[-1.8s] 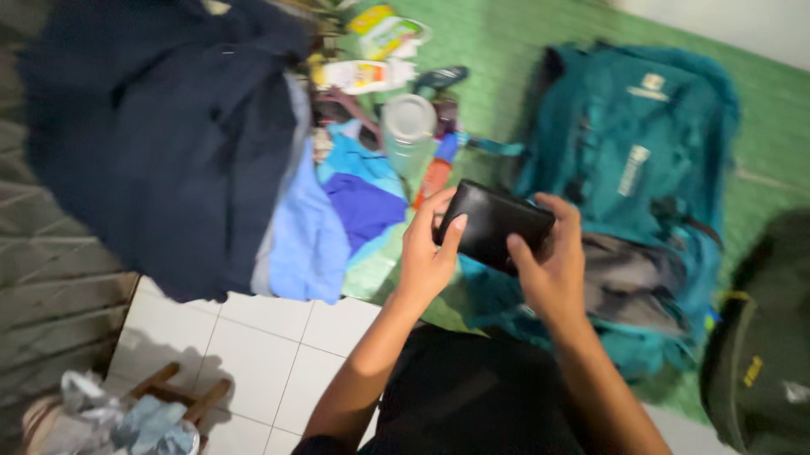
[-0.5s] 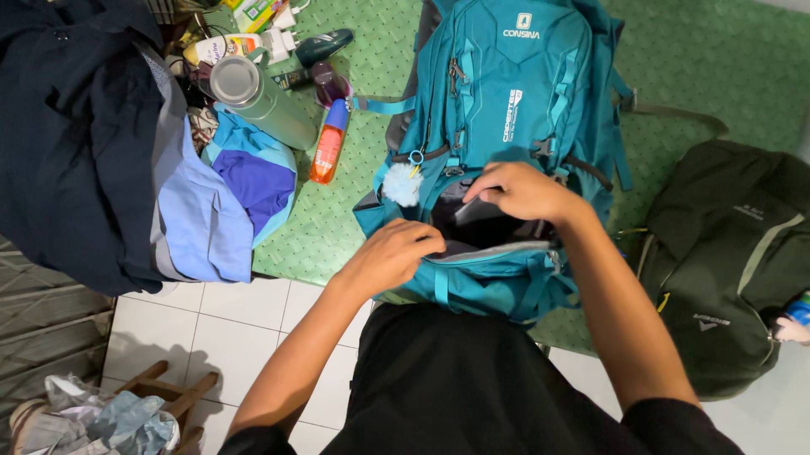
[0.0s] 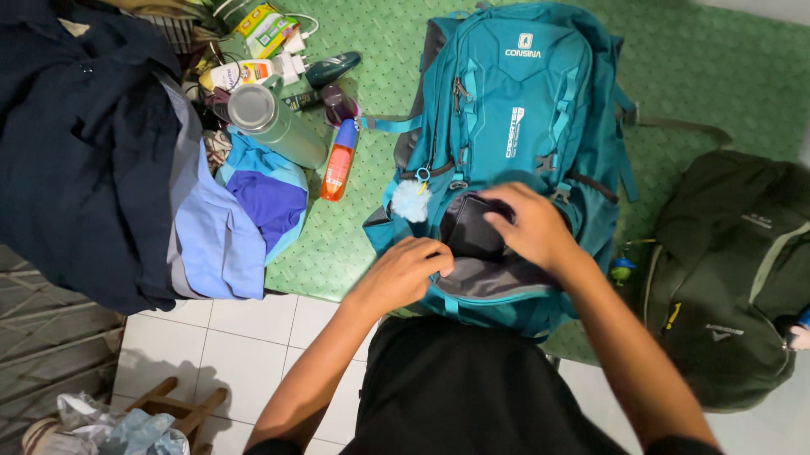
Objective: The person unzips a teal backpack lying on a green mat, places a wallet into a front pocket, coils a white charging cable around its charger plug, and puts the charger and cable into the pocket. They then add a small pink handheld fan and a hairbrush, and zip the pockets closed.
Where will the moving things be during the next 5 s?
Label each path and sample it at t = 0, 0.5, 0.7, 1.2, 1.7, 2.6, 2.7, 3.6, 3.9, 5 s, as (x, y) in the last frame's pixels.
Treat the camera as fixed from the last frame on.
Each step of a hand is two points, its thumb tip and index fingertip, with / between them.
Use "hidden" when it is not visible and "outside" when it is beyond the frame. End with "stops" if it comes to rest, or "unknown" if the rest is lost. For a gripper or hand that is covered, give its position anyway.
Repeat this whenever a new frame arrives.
teal backpack: (513, 171) (514, 167) (515, 168) (512, 165) (507, 168) (508, 163) (512, 163) (533, 152) stops
left hand: (421, 275)/(441, 270) (430, 271)/(465, 259) (428, 270)/(463, 255) (425, 272)/(459, 256) (425, 269)/(460, 246) (440, 299)/(450, 274) (451, 304)/(445, 289) (447, 302)/(447, 292) (384, 297)/(381, 290) (200, 53)/(193, 38)
right hand: (489, 222)/(487, 199) (483, 238)/(495, 218) (481, 240)/(498, 242) (484, 230)/(495, 223) (484, 231)/(480, 206) (465, 242)/(470, 234) (461, 249)/(477, 249) (462, 256)/(478, 262) (410, 262)/(425, 270) (251, 29)/(258, 23)

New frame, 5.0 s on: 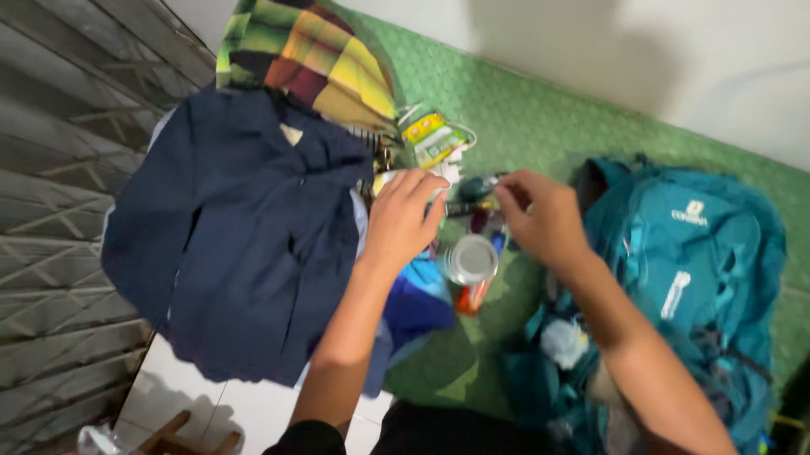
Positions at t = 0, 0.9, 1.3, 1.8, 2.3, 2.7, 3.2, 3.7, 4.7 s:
white charger with cable and sticker: hidden (462, 172) (524, 179) (535, 188) (615, 307) (643, 348) (677, 404) (627, 449) (665, 410)
left hand: (442, 201)/(443, 188) (439, 189)/(431, 164) (442, 174)/(440, 148) (494, 225)/(494, 205) (552, 219)/(580, 197) (650, 269)/(665, 281) (773, 354)/(796, 378) (668, 438)/(662, 447) (685, 416)/(677, 421)
right hand: (498, 191)/(504, 185) (464, 184)/(467, 151) (532, 170)/(517, 183) (566, 190)/(529, 203) (681, 335)/(608, 289) (697, 368)/(626, 329) (737, 431)/(684, 406) (715, 421)/(687, 397) outside/(788, 432)

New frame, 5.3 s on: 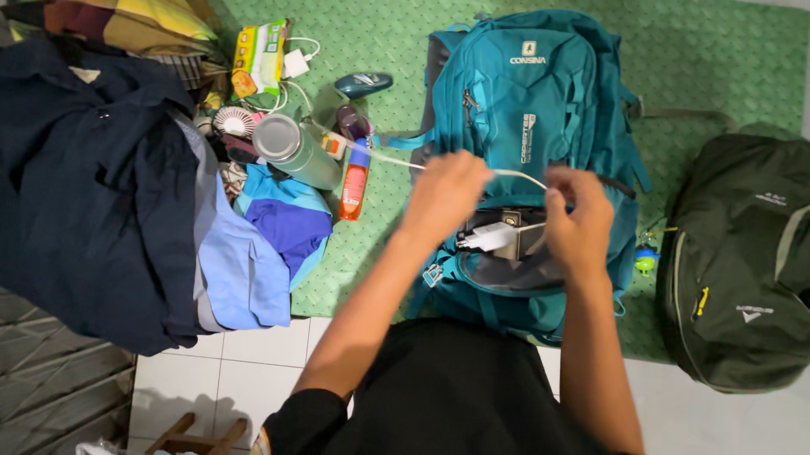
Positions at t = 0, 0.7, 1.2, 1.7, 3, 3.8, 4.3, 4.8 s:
white charger with cable and sticker: (491, 236) (484, 241) (487, 242) (480, 239) (476, 239) (417, 229) (458, 199) (453, 278)
left hand: (493, 175)/(480, 174) (497, 201)/(495, 196) (493, 205)/(487, 201) (509, 162)/(506, 153) (490, 255)/(483, 227) (395, 198)/(411, 184) (467, 203)/(474, 192) (458, 238)/(479, 267)
right hand: (553, 190)/(548, 179) (526, 216)/(518, 190) (511, 215)/(512, 200) (581, 200)/(607, 168) (543, 225)/(543, 213) (510, 214)/(514, 212) (483, 264)/(478, 245) (509, 237)/(506, 231)

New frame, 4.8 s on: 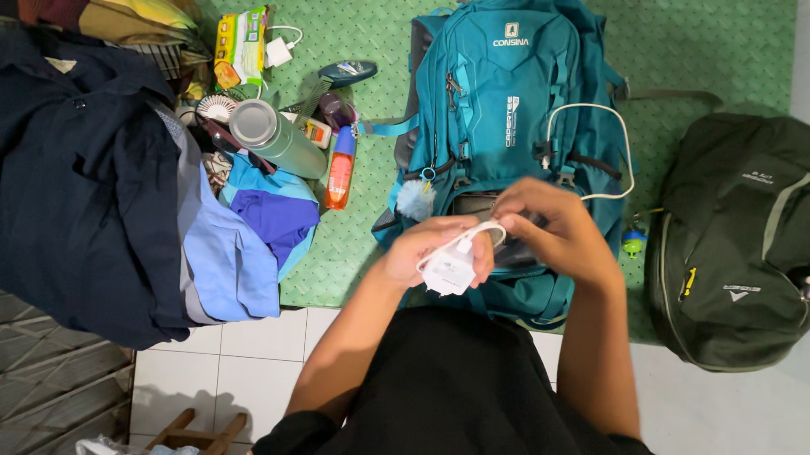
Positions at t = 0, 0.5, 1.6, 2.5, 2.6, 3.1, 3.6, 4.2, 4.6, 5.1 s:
white charger with cable and sticker: (449, 268) (461, 244) (465, 261) (452, 186) (471, 208) (443, 272) (470, 231) (512, 215) (544, 211) (540, 223)
left hand: (454, 227)/(475, 256) (451, 197)/(487, 210) (464, 197)/(496, 218) (461, 174)/(458, 192) (486, 195)/(480, 207) (456, 197)/(444, 246) (463, 171)/(476, 202) (495, 151)/(519, 167) (520, 261)/(506, 234) (516, 277)/(511, 258)
right hand: (505, 225)/(502, 219) (493, 194)/(497, 197) (498, 210)/(491, 178) (476, 226)/(475, 211) (479, 237)/(480, 221) (508, 185)/(486, 193) (513, 169)/(501, 169) (515, 220)/(528, 163) (546, 213)/(534, 165) (535, 231)/(501, 222)

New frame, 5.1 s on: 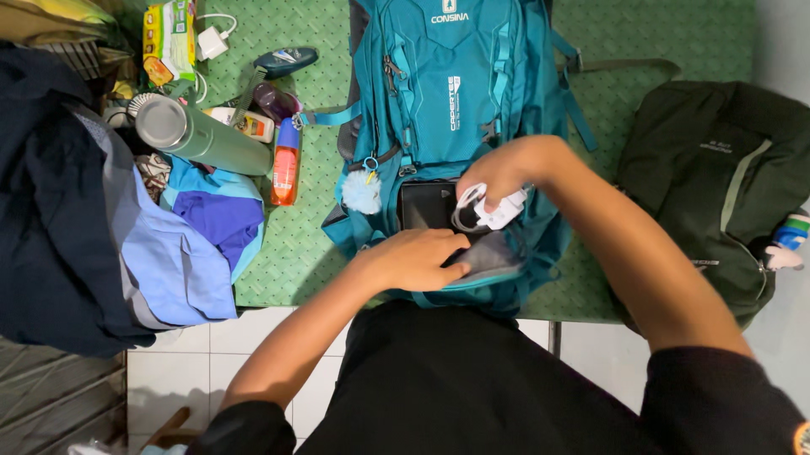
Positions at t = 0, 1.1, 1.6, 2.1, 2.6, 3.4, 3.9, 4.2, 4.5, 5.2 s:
white charger with cable and sticker: (497, 207) (470, 219) (478, 219) (487, 219) (492, 200) stops
plain white charger with cable: (211, 43) (211, 43) (211, 43) (211, 43) (211, 43) (211, 43) (211, 43) (211, 43) (211, 43) (212, 70)
teal backpack: (453, 142) (459, 143) (459, 143) (459, 143) (460, 140) (471, 136) (462, 129) stops
left hand: (467, 267)/(465, 247) (448, 231)/(462, 213) (447, 245)/(457, 244) (431, 240)/(452, 193) (447, 275)/(434, 263) (446, 268)/(451, 255) (127, 207)/(170, 205) (84, 128)/(98, 126) (151, 120)/(141, 113) (193, 101)/(165, 62)
right hand: (492, 217)/(460, 209) (473, 220)/(478, 213) (478, 225)/(475, 226) (503, 218)/(503, 199) (511, 296)/(497, 247) (443, 239)/(454, 229) (219, 178)/(222, 173) (146, 63)/(152, 63) (192, 79)/(192, 74) (196, 75)/(193, 45)

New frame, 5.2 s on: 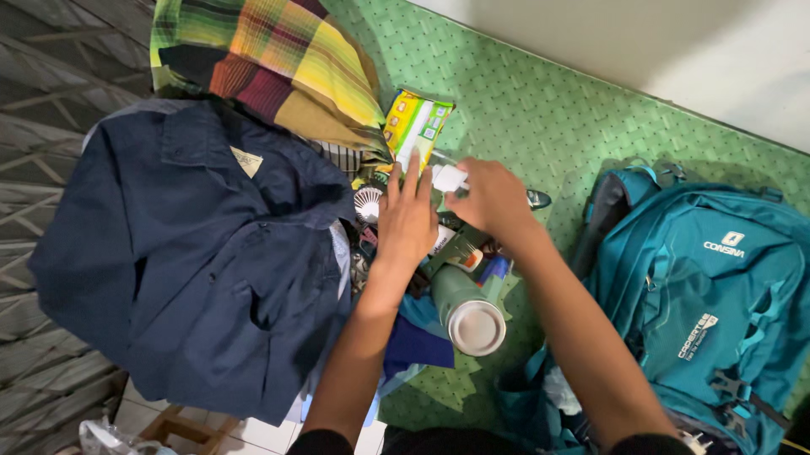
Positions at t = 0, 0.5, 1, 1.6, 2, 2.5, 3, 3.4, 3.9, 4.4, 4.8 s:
plain white charger with cable: (449, 179) (526, 197) (710, 349) outside outside (590, 436) (524, 400) (509, 410) (602, 428) (582, 433) (567, 400)
left hand: (430, 213)/(426, 169) (482, 252)/(490, 203) (583, 400)/(595, 381) outside outside outside (558, 404)/(561, 424) (539, 394)/(533, 419) outside outside (606, 452)/(603, 416)
right hand: (450, 195)/(462, 167) (556, 212)/(512, 202) (764, 417)/(675, 352) outside outside outside outside outside/(703, 444) outside outside (641, 446)/(647, 436)

